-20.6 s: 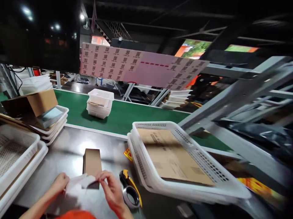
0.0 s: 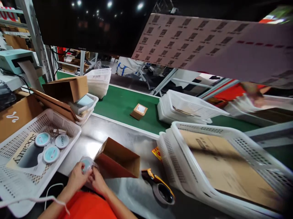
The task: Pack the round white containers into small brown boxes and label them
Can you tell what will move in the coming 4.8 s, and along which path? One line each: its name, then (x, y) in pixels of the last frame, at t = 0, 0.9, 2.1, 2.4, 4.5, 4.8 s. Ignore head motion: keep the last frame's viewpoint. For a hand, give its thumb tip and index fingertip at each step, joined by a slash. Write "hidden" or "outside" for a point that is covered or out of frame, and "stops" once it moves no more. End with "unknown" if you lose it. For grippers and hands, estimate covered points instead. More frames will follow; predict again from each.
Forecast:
clear bubble wrap sheet: (89, 165) (88, 172) (86, 170) (85, 171) (84, 183) (84, 183)
round white container with blue label: (86, 164) (87, 168) (85, 175) (84, 173) hidden hidden
round white container with blue label: (51, 155) (51, 155) (51, 155) (51, 155) (90, 164) (90, 170)
round white container with blue label: (43, 140) (43, 140) (43, 140) (43, 140) (97, 168) (96, 177)
left hand: (87, 168)/(85, 167) (79, 161)/(80, 164) (77, 166)/(77, 171) (78, 169)/(79, 175) (80, 164)/(82, 157) (81, 165)/(83, 169)
right hand: (89, 177)/(86, 167) (100, 167)/(100, 168) (91, 166)/(92, 155) (88, 176)/(83, 168) (97, 165)/(94, 153) (96, 177)/(94, 161)

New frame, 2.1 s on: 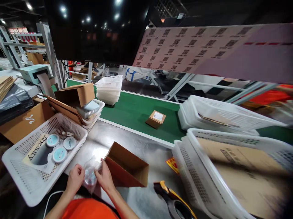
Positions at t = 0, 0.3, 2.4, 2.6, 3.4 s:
clear bubble wrap sheet: (92, 173) (90, 174) (89, 184) (89, 184) (89, 189)
round white container with blue label: (60, 155) (60, 155) (96, 166) (95, 173) (92, 177)
round white container with blue label: (53, 141) (53, 141) (102, 170) (100, 180) (98, 175)
left hand: (83, 168)/(83, 173) (83, 171)/(84, 177) (86, 165)/(87, 159) (87, 167)/(89, 171) (84, 178)/(86, 178)
right hand: (97, 170)/(98, 159) (94, 179)/(88, 171) (101, 167)/(100, 156) (100, 179)/(99, 164) (98, 172)/(98, 170)

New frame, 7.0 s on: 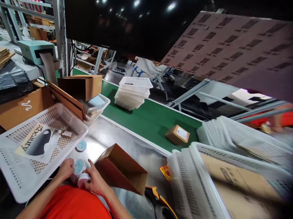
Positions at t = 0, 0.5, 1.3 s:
clear bubble wrap sheet: (76, 173) (86, 172) (87, 180)
round white container with blue label: (80, 167) (87, 171) (90, 177)
round white container with blue label: (84, 180) (94, 185) (99, 189)
left hand: (71, 170)/(75, 166) (77, 168)/(79, 166) (88, 175)/(92, 173)
right hand: (86, 187)/(81, 175) (93, 188)/(91, 182) (102, 195)/(97, 184)

